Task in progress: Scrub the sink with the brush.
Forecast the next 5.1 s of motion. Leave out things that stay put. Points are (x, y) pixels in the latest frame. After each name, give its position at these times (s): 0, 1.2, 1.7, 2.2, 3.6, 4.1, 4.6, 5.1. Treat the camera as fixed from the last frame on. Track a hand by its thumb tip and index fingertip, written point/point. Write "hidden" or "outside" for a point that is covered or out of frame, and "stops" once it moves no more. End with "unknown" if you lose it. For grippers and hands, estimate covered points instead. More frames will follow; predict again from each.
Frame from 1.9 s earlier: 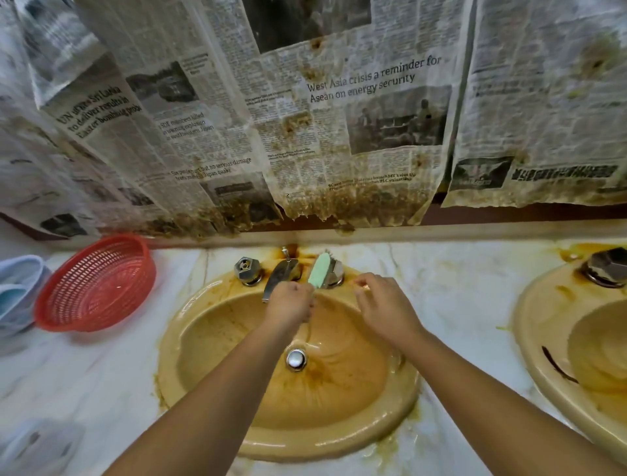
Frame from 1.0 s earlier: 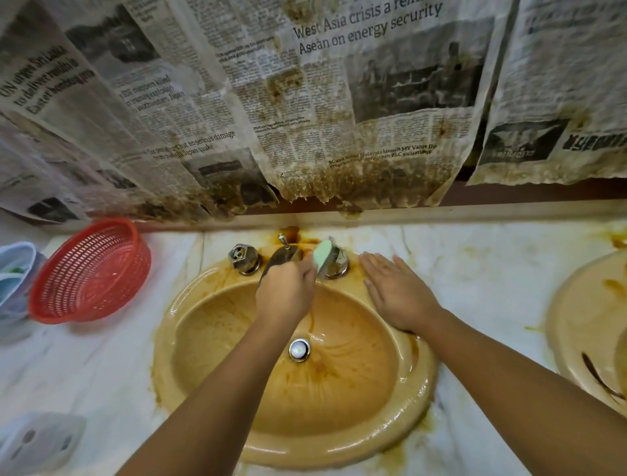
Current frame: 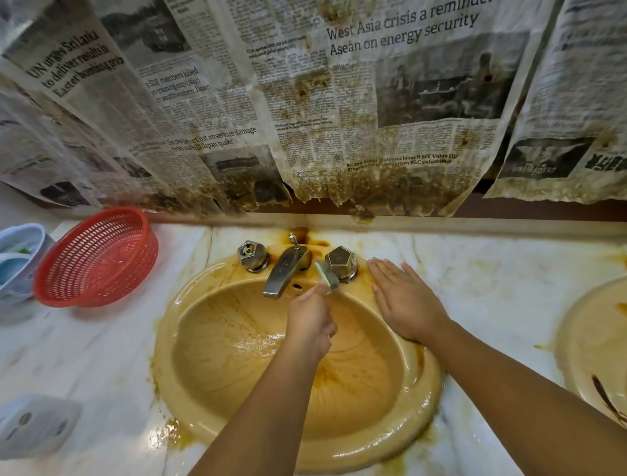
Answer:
green scrub brush: (323, 285) (323, 251) (325, 248) (337, 262) (368, 261) (369, 263) (366, 278) (364, 275)
left hand: (325, 283)/(329, 282) (326, 241)/(311, 256) (324, 243)/(314, 259) (334, 262)/(333, 249) (320, 280)/(315, 262) (345, 284)/(322, 258) (339, 290)/(322, 259) (318, 291)/(320, 257)
right hand: (377, 284)/(373, 257) (374, 282)/(371, 256) (377, 281)/(376, 257) (377, 286)/(378, 259) (376, 266)/(365, 253) (373, 266)/(365, 249) (370, 282)/(365, 271) (364, 278)/(367, 268)

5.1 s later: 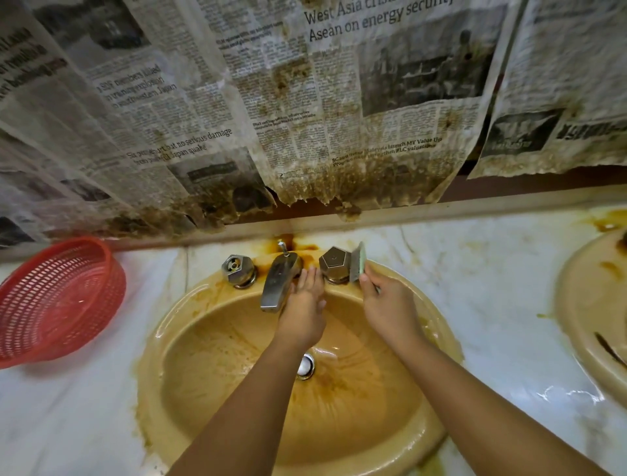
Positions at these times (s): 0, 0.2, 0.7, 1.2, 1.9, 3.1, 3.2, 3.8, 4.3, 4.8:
green scrub brush: (362, 272) (349, 270) (351, 291) (365, 291) (350, 287) (375, 285) (367, 290) (381, 281) (414, 309) (434, 339)
left hand: (315, 297)/(312, 261) (316, 297)/(311, 261) (298, 315)/(306, 267) (306, 314)/(308, 267) (306, 315)/(310, 268) (325, 296)/(314, 269) (327, 299)/(318, 270) (322, 303)/(317, 268) (342, 317)/(346, 279) (350, 318)/(358, 280)
right hand: (364, 274)/(364, 264) (350, 275)/(354, 259) (346, 303)/(353, 280) (366, 294)/(368, 298) (354, 292)/(359, 288) (375, 288)/(379, 283) (370, 293)/(374, 288) (377, 287)/(384, 289) (413, 316)/(421, 320) (437, 343)/(452, 349)

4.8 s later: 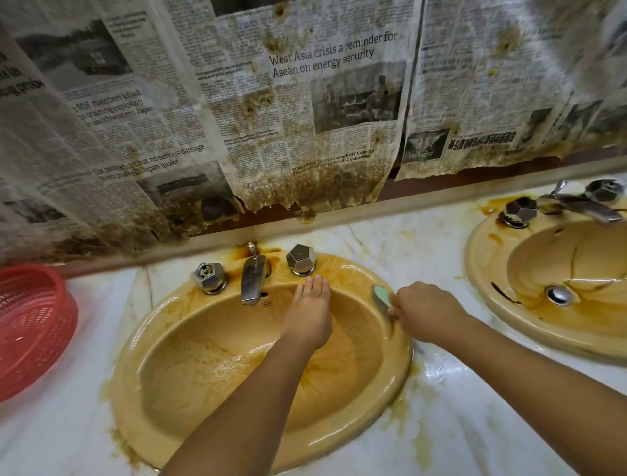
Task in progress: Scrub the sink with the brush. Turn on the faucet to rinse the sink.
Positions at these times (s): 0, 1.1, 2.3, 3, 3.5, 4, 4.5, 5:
green scrub brush: (388, 303) (340, 342) (298, 425) outside outside outside outside outside
left hand: (320, 302)/(322, 269) (320, 317)/(335, 324) (286, 388)/(280, 367) outside outside outside outside outside
right hand: (391, 305)/(401, 309) (340, 340)/(338, 349) (298, 379)/(297, 381) outside outside outside outside outside

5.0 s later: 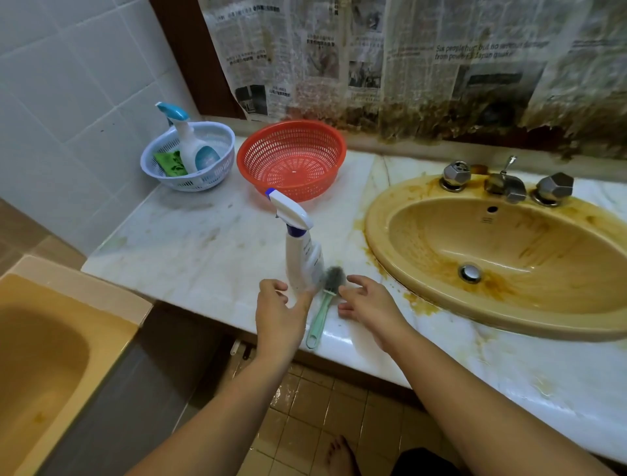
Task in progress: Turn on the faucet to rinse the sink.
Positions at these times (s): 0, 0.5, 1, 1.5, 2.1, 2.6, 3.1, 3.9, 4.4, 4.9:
left hand: (311, 289)/(288, 289) (359, 294)/(361, 281) (484, 293)/(475, 270) (527, 257)/(515, 238) (456, 202)/(447, 185) (432, 200)/(427, 176) (432, 201)/(428, 177) (426, 203)/(428, 177) (399, 222)/(413, 189) (398, 222)/(408, 196)
right hand: (342, 286)/(348, 277) (379, 286)/(374, 275) (517, 292)/(503, 278) (561, 266)/(548, 254) (559, 196)/(563, 195) (550, 192)/(552, 178) (532, 187)/(563, 174) (543, 212)/(544, 186) (512, 224)/(487, 226) (505, 218)/(481, 218)

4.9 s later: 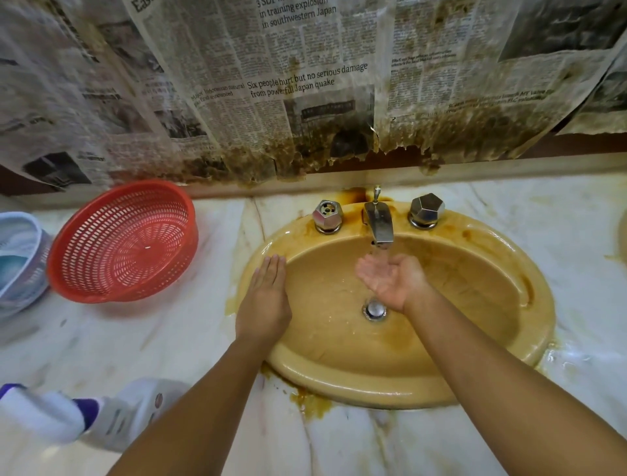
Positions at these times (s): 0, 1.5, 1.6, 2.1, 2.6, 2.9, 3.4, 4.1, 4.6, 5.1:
left hand: (274, 291)/(278, 256) (278, 287)/(275, 259) (278, 288)/(276, 260) (279, 288)/(275, 260) (278, 290)/(276, 260) (279, 289)/(276, 260) (281, 296)/(275, 263) (280, 293)/(277, 262) (380, 286)/(388, 289) (378, 254)/(400, 262)
right hand: (384, 259)/(363, 260) (372, 268)/(352, 270) (384, 260)/(361, 260) (381, 351)/(391, 351) (370, 279)/(350, 281) (357, 298)/(334, 308) (360, 300)/(349, 306) (372, 261)/(350, 263) (423, 316)/(409, 311) (447, 335)/(440, 326)

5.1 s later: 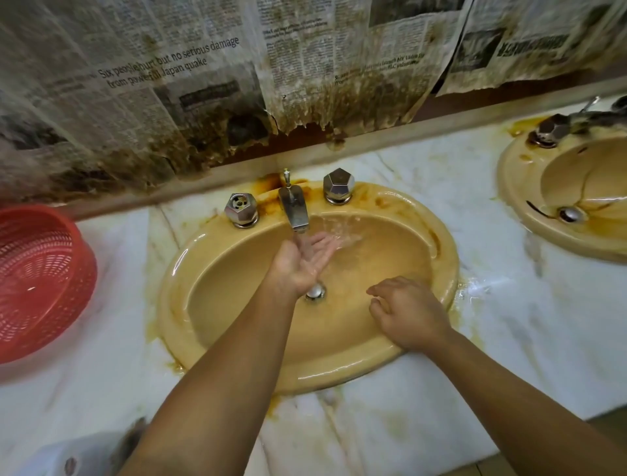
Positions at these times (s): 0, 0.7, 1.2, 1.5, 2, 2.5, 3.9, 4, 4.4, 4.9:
left hand: (301, 238)/(324, 241) (315, 243)/(333, 244) (349, 274)/(365, 281) (305, 339)/(301, 365) (266, 340)/(266, 336) (252, 338)/(258, 334) (219, 330)/(224, 307) (216, 329)/(220, 304) (220, 317)/(222, 292) (225, 317)/(226, 288)
right hand: (374, 301)/(369, 293) (414, 296)/(405, 289) (397, 288)/(404, 289) (343, 358)/(328, 357) (310, 241)/(290, 253) (320, 285)/(322, 297) (286, 353)/(297, 364) (302, 320)/(316, 332) (264, 291)/(244, 305) (290, 303)/(286, 314)

